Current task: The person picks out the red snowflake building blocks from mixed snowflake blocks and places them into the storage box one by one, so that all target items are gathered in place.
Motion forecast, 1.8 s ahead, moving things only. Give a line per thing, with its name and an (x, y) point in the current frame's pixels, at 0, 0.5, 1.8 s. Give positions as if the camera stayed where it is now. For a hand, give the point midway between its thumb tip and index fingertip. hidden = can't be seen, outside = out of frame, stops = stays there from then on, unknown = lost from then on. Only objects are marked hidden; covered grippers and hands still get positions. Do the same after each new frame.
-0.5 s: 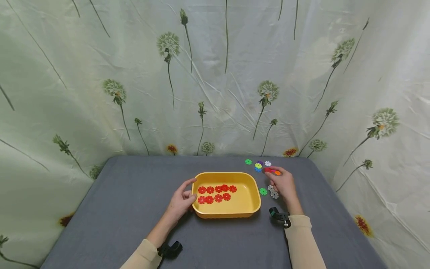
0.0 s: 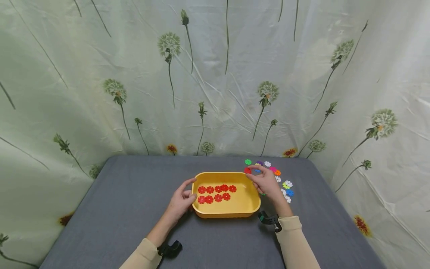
red snowflake block: (248, 171) (231, 180) (236, 198)
right hand: (245, 173) (228, 183) (233, 201)

